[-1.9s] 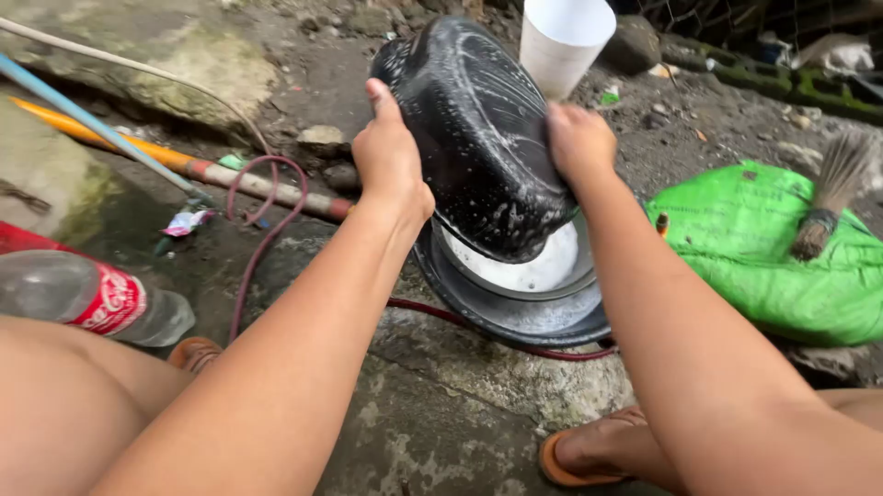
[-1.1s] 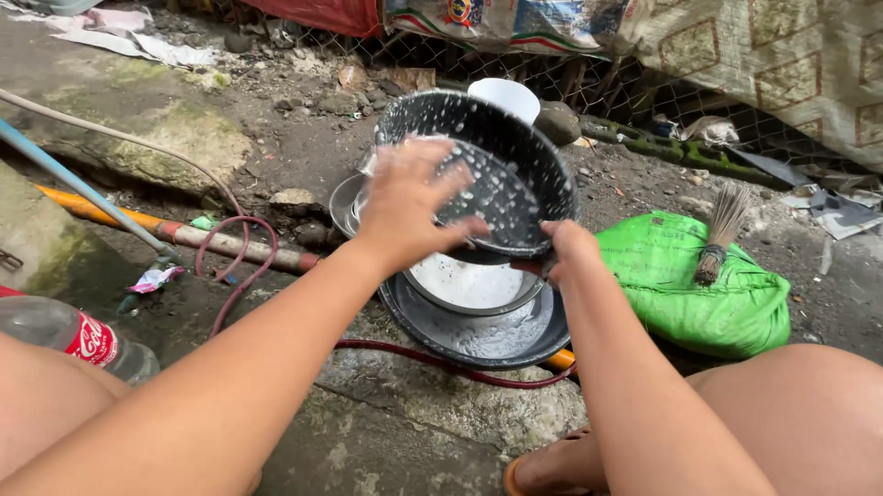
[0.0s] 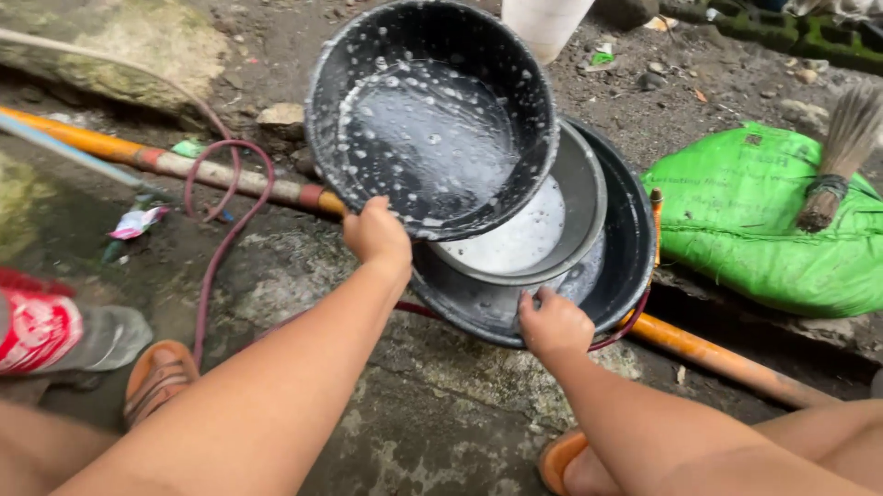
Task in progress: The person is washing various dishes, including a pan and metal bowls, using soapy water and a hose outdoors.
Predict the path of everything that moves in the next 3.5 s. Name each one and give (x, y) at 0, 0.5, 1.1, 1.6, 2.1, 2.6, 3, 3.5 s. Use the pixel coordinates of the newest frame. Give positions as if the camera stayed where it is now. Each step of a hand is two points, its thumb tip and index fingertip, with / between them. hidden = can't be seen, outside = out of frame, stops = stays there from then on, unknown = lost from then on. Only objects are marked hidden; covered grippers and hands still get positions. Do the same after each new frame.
small black plastic basin: (430, 118) (439, 105) (462, 142) (475, 122) outside hidden hidden hidden
gray scrubbing cloth: (533, 303) (530, 316) (526, 288) (557, 275) outside hidden hidden hidden
left hand: (382, 195)/(374, 185) (391, 183)/(378, 175) (401, 182)/(391, 176) (401, 132)/(399, 133) outside unknown
right hand: (521, 293)/(535, 306) (535, 291)/(544, 301) (530, 264)/(540, 277) (570, 246)/(571, 253) outside unknown

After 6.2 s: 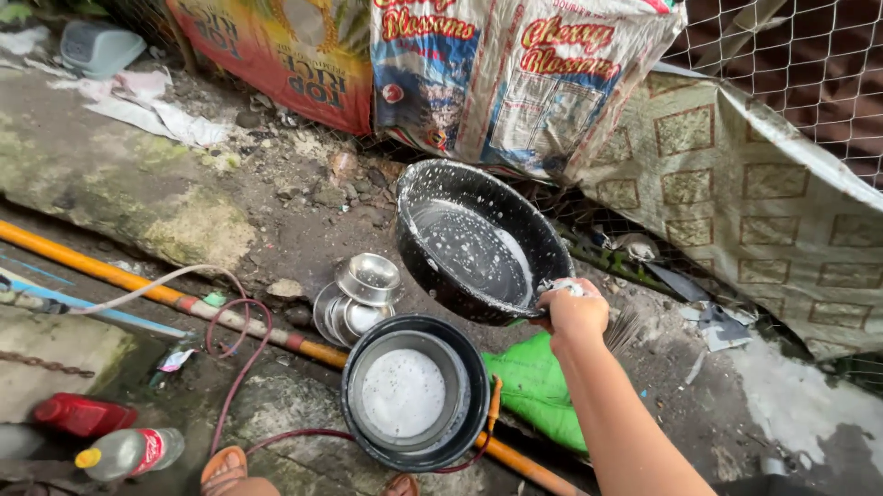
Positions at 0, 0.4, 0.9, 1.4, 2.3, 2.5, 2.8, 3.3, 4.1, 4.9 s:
small black plastic basin: (483, 241) (440, 246) (389, 273) (365, 244) (375, 324) (400, 309) (419, 311) (435, 318) (427, 303) (393, 294)
gray scrubbing cloth: (560, 289) (542, 249) (435, 178) (451, 128) (454, 223) (455, 242) (488, 265) (492, 304) (390, 322) (443, 301)
left hand: (69, 466)/(65, 419) (427, 333)/(449, 263) (393, 220)/(375, 235) (296, 198)/(281, 229) (353, 250)/(347, 266) (358, 258)/(347, 283) (378, 269)/(383, 288) (422, 288)/(396, 303) (377, 282)/(383, 275) (352, 261)/(358, 251)
right hand: (540, 295)/(556, 276) (521, 267)/(532, 246) (450, 177)/(450, 167) (451, 91)/(436, 119) (368, 218)/(387, 224) (449, 228)/(441, 227) (480, 239)/(479, 265) (498, 277)/(494, 295) (394, 320)/(398, 311) (450, 311)/(442, 297)

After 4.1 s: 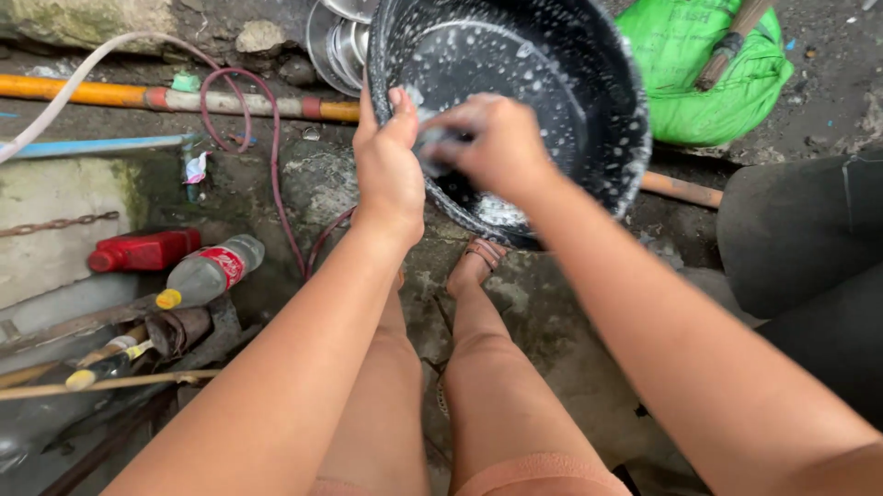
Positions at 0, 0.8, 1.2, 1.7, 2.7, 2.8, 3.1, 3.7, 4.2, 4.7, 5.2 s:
small black plastic basin: (508, 107) (437, 111) (443, 66) (512, 57) hidden (378, 446) outside (317, 229) (329, 150) (355, 172) (333, 173)
gray basin: (502, 326) (502, 326) (502, 326) (502, 326) (502, 326) (502, 326) (502, 326) (502, 326) (502, 326) (455, 145) (427, 175)
gray scrubbing cloth: (439, 146) (513, 71) (412, 172) hidden hidden hidden outside (532, 236) (486, 227) (497, 195) (486, 218)
left hand: (400, 94)/(401, 67) (332, 65)/(332, 28) (366, 60)/outside (419, 251)/(315, 58) unknown
right hand: (445, 144)/(445, 122) (530, 88)/(510, 62) (425, 126)/(401, 125) outside unknown

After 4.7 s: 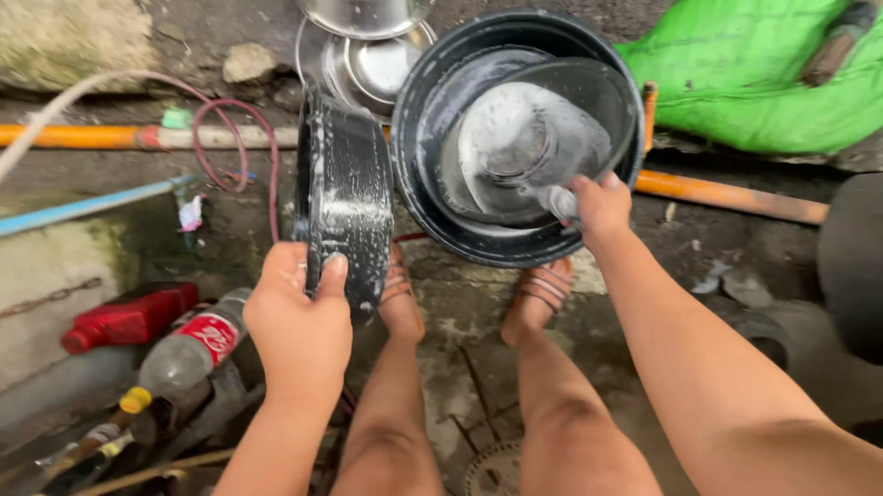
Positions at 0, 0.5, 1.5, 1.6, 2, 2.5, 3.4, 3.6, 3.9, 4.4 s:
small black plastic basin: (345, 200) hidden (158, 235) (185, 246) (280, 201) (294, 108) (299, 53) (305, 32) (346, 51) (348, 78)
gray basin: (545, 142) (555, 181) (479, 162) (489, 178) (608, 202) (588, 117) (552, 210) (527, 191) (522, 181) (547, 228)
gray scrubbing cloth: (559, 203) (550, 241) (537, 208) (535, 214) (578, 278) (566, 206) (614, 280) (548, 243) (526, 232) (645, 324)
left hand: (339, 263)/(324, 260) (339, 270)/(314, 257) (322, 264)/(301, 250) (323, 257)/(301, 240) (352, 227)/(337, 206) (320, 143)/(309, 132) (325, 86)/(318, 72) (327, 78)/(326, 57) (356, 116)/(359, 94) (435, 176)/(417, 186)
right hand: (574, 182)/(580, 180) (565, 209)/(587, 214) (548, 182)/(551, 185) (551, 185)/(556, 188) (594, 242)/(612, 251) (585, 172)/(601, 182) (624, 252)/(634, 246) (566, 222)/(572, 218) (545, 203)/(555, 214) (641, 290)/(637, 275)

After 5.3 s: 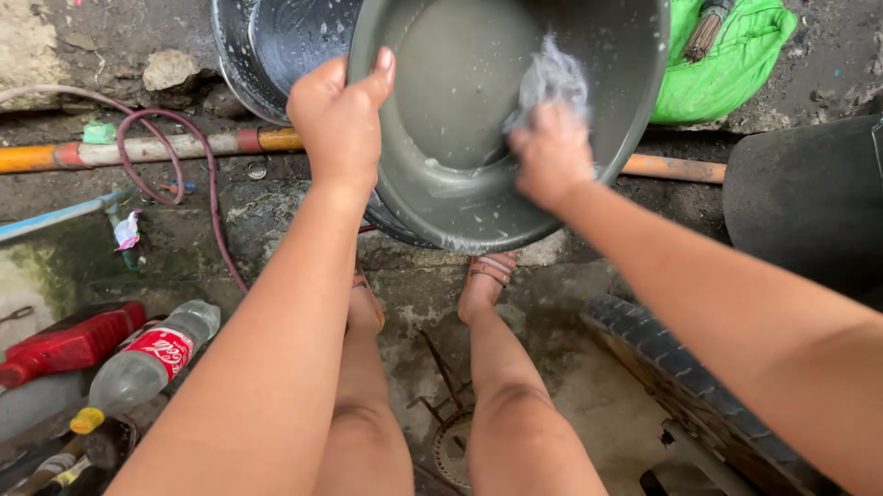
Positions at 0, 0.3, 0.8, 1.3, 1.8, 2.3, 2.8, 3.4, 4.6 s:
gray basin: (504, 96) (521, 69) (422, 80) (470, 67) outside (380, 12) outside (619, 12) (622, 71)
gray scrubbing cloth: (552, 85) (536, 77) (537, 99) (538, 126) (514, 136) (493, 144) (546, 107) (596, 95) hidden
left hand: (388, 62)/(386, 88) (399, 13)/(403, 45) (478, 76)/(458, 107) (479, 129)/(483, 140) outside/(357, 14) (358, 104)/(316, 103) (443, 53)/(392, 69) (432, 161)/(436, 165) (397, 200)/(384, 184)
right hand: (527, 173)/(516, 129) (515, 144)/(513, 90) (454, 97)/(432, 109) (530, 46)/(523, 58) (473, 59)/(483, 29) (486, 105)/(508, 76) (553, 78)/(549, 84) (616, 73)/(603, 74) (418, 179)/(420, 164)

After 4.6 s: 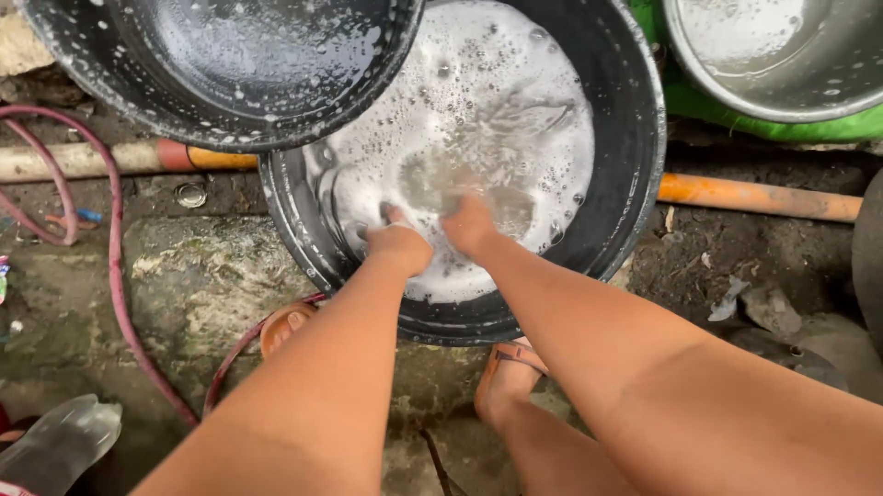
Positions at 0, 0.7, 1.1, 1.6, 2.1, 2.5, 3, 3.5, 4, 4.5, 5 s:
gray scrubbing cloth: hidden (538, 246) (492, 252) (489, 261) (485, 269) (483, 276) outside hidden hidden hidden hidden
bunch of black rings: (331, 200) (437, 246) (475, 175) (473, 280) (408, 271) (444, 305) outside hidden hidden hidden hidden
left hand: (411, 251)/(392, 223) (471, 293)/(464, 294) (508, 174)/(480, 190) (461, 265)/(454, 309) (435, 282)/(424, 294) (436, 305)/(433, 303) (778, 358)/(752, 337) unknown
right hand: (444, 218)/(447, 193) (545, 225)/(544, 191) (496, 212)/(492, 189) (500, 187)/(488, 171) (496, 257)/(498, 249) (489, 289)/(482, 264) outside unknown

